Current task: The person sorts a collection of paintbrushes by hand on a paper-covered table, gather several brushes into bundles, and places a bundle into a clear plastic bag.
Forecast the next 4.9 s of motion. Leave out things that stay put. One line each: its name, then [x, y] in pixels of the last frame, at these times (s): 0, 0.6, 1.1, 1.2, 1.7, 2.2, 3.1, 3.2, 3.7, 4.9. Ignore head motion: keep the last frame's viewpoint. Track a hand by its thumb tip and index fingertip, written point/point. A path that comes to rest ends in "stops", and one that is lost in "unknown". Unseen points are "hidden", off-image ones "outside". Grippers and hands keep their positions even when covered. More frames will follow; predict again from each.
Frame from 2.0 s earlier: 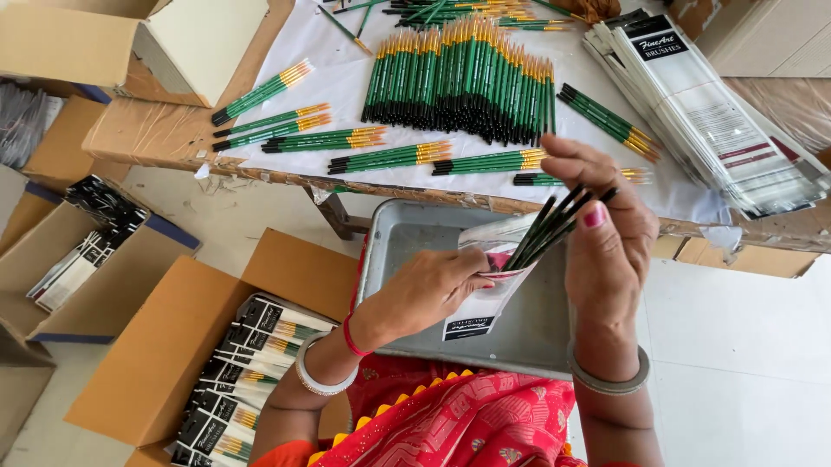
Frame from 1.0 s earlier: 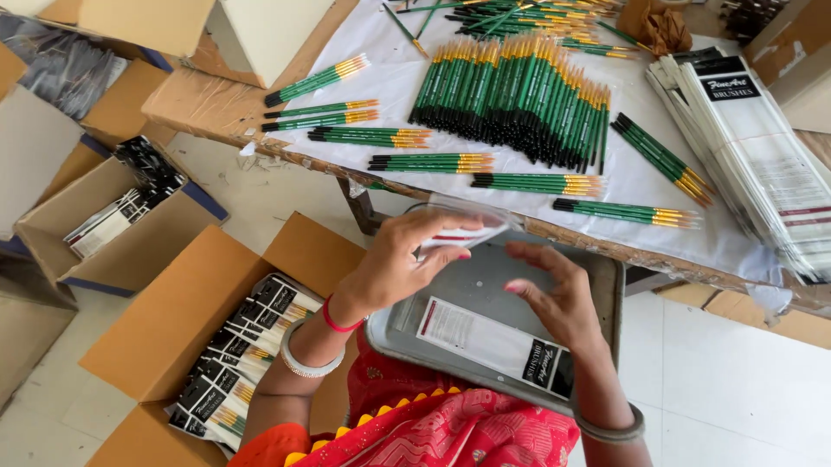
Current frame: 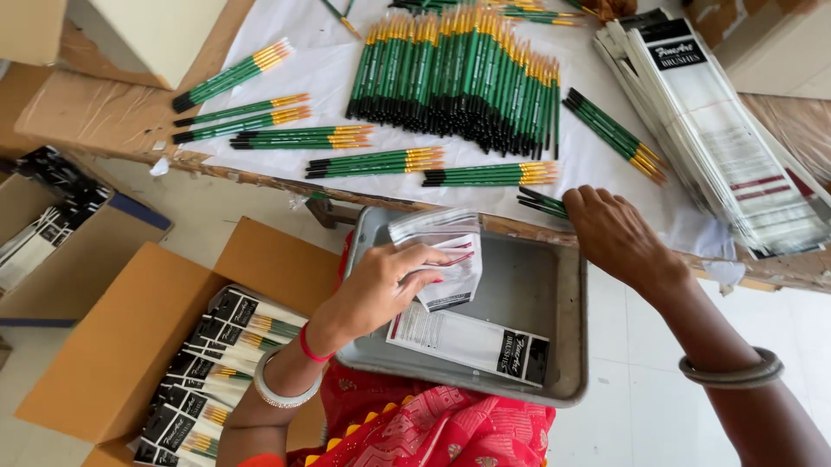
bundle of green paintbrushes: [571, 210] [569, 204] [529, 246] [540, 238] [548, 284] [541, 281] [537, 249] hidden hidden hidden
bundle of green paintbrushes: [614, 135] [614, 135] [614, 135] [614, 135] [614, 135] [614, 135] [614, 135] [614, 135] [614, 135] [654, 90]
printed plastic brush pouch: [444, 259] [458, 256] [461, 279] [461, 271] [465, 258] [462, 271] [456, 256] [467, 250] [474, 319] [474, 319]
printed plastic brush pouch: hidden hidden hidden hidden hidden hidden hidden hidden [391, 196] [447, 261]
left hand: [441, 279]/[444, 259] [449, 280]/[454, 249] [447, 300]/[451, 276] [445, 293]/[448, 260] [439, 296]/[449, 286] [440, 302]/[446, 289] [434, 269]/[433, 257] [441, 265]/[432, 255] [393, 235]/[400, 190] [447, 279]/[453, 256]
right hand: [577, 213]/[577, 205] [534, 211]/[529, 215] [477, 239]/[475, 241] [485, 238]/[482, 238] [487, 258]/[498, 274] [485, 254]/[494, 268] [515, 260]/[518, 233] [465, 282]/[476, 248] [461, 300]/[461, 272] [654, 97]/[663, 95]

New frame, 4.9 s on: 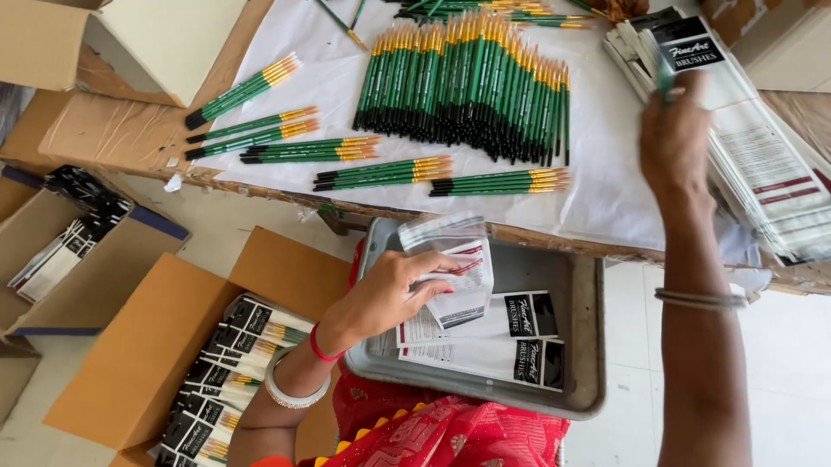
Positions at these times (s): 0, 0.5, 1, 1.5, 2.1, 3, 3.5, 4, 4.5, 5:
bundle of green paintbrushes: [665, 86] [542, 231] [562, 291] [503, 293] hidden hidden hidden hidden hidden hidden
bundle of green paintbrushes: [499, 183] [499, 183] [499, 183] [499, 183] [499, 183] [499, 183] [513, 187] [552, 243] [518, 316] [526, 311]
printed plastic brush pouch: [452, 270] [471, 262] [471, 291] [470, 280] [475, 263] [478, 347] stops
printed plastic brush pouch: hidden hidden hidden hidden hidden [433, 322] [421, 294] [433, 278] [449, 318] [464, 302]
left hand: [453, 289]/[457, 266] [460, 291]/[469, 261] [454, 321]/[457, 301] [463, 315]/[462, 289] [436, 288]/[418, 270] [431, 346]/[430, 335] [425, 312]/[424, 298] [433, 302]/[432, 271] [444, 335]/[436, 325] [465, 317]/[462, 296]
right hand: [665, 92]/[675, 90] [508, 251]/[503, 251] [531, 273]/[526, 285] [509, 265]/[501, 227] [481, 296]/[481, 275] [474, 245]/[468, 236] [513, 184]/[510, 176] [523, 243]/[517, 237] [474, 280]/[495, 300] [492, 287]/[493, 288]

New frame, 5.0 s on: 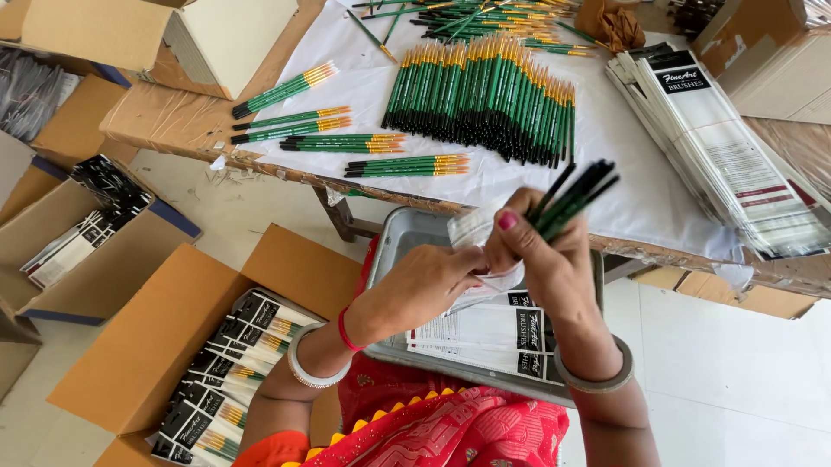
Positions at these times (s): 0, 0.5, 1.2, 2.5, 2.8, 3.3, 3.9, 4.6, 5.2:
bundle of green paintbrushes: [406, 166] [406, 166] [406, 166] [580, 142] [639, 203] [500, 226] hidden hidden hidden
printed plastic brush pouch: [483, 259] [476, 245] [484, 303] [484, 303] [484, 303] [484, 303] hidden hidden hidden
printed plastic brush pouch: hidden hidden [427, 230] [436, 234] [477, 221] [475, 236] [489, 253] [476, 316] [476, 316]
printed plastic brush pouch: hidden hidden hidden hidden hidden hidden [432, 271] [408, 232] [380, 228]
left hand: [481, 282]/[480, 261] [472, 256]/[457, 248] [435, 249]/[436, 211] [442, 264]/[442, 238] [465, 254]/[472, 239] [477, 250]/[469, 237] [437, 242]/[442, 203] [427, 263]/[419, 236] [405, 258]/[403, 246]
right hand: [518, 218]/[515, 232] [487, 275]/[499, 254] [458, 210]/[448, 219] [561, 134]/[554, 161] [601, 191]/[569, 233] [603, 171]/[563, 155] [500, 274]/[497, 260] [429, 203]/[435, 230] [400, 196]/[410, 213]

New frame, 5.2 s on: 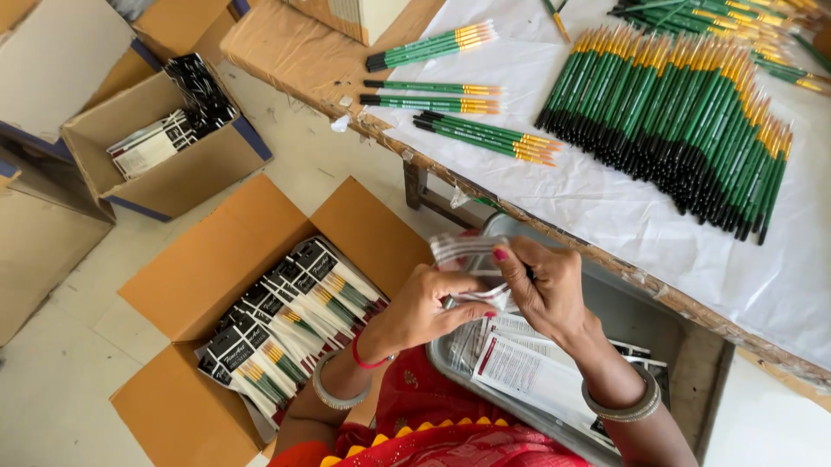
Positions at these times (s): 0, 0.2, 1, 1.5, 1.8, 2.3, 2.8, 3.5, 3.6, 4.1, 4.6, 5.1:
bundle of green paintbrushes: [486, 137] [486, 137] [688, 180] [785, 361] outside [696, 360] hidden hidden hidden hidden hidden hidden
bundle of green paintbrushes: [430, 96] [430, 96] [430, 96] [430, 96] [430, 96] [430, 96] [430, 96] [430, 96] [430, 96] [430, 96] [430, 96] [412, 91]
printed plastic brush pouch: [473, 270] [488, 278] [493, 272] [562, 276] [576, 292] [579, 304] [577, 306] [554, 327] [560, 326] [534, 377] stops
printed plastic brush pouch: hidden hidden hidden hidden hidden hidden hidden hidden hidden [521, 270] [498, 274] [481, 291]
left hand: [491, 314]/[492, 298] [492, 324]/[489, 315] [498, 319]/[493, 307] [573, 327]/[591, 314] [600, 347]/[594, 329] [605, 342]/[599, 323] [602, 326]/[589, 316] [568, 319]/[562, 295] [551, 324]/[567, 292] [532, 289]/[549, 259] [496, 321]/[503, 304] [478, 320]/[484, 306]
right hand: [508, 244]/[509, 262] [498, 163]/[497, 150] [639, 166]/[622, 191] [677, 307]/[640, 326] outside/[733, 271] [667, 366]/[657, 323] [555, 351]/[567, 317] [546, 346]/[551, 327] [553, 352]/[556, 336] [574, 272]/[560, 262] [480, 145]/[469, 143] [403, 88]/[403, 83]

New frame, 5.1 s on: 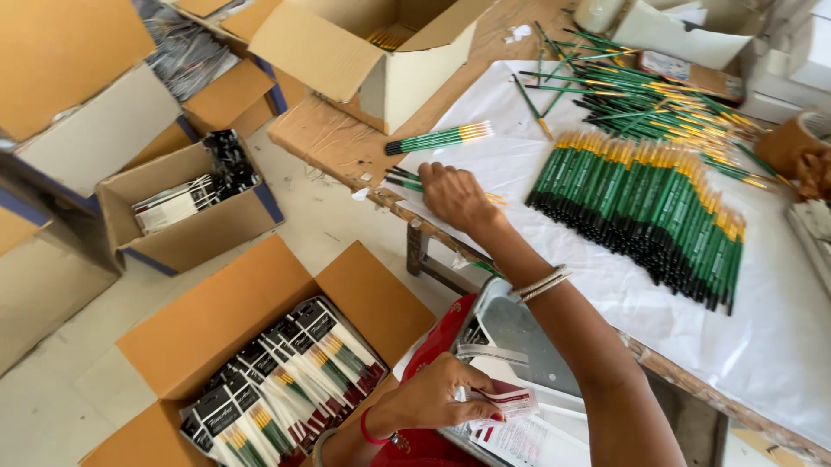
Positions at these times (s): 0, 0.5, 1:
bundle of green paintbrushes: [441, 188] [749, 380] outside
printed plastic brush pouch: [500, 387] [557, 396] [621, 446]
left hand: [497, 418]/[502, 403] [543, 440]/[562, 420] [599, 464]/[607, 454]
right hand: [432, 182]/[432, 177] [698, 337]/[680, 370] [694, 440]/[682, 444]

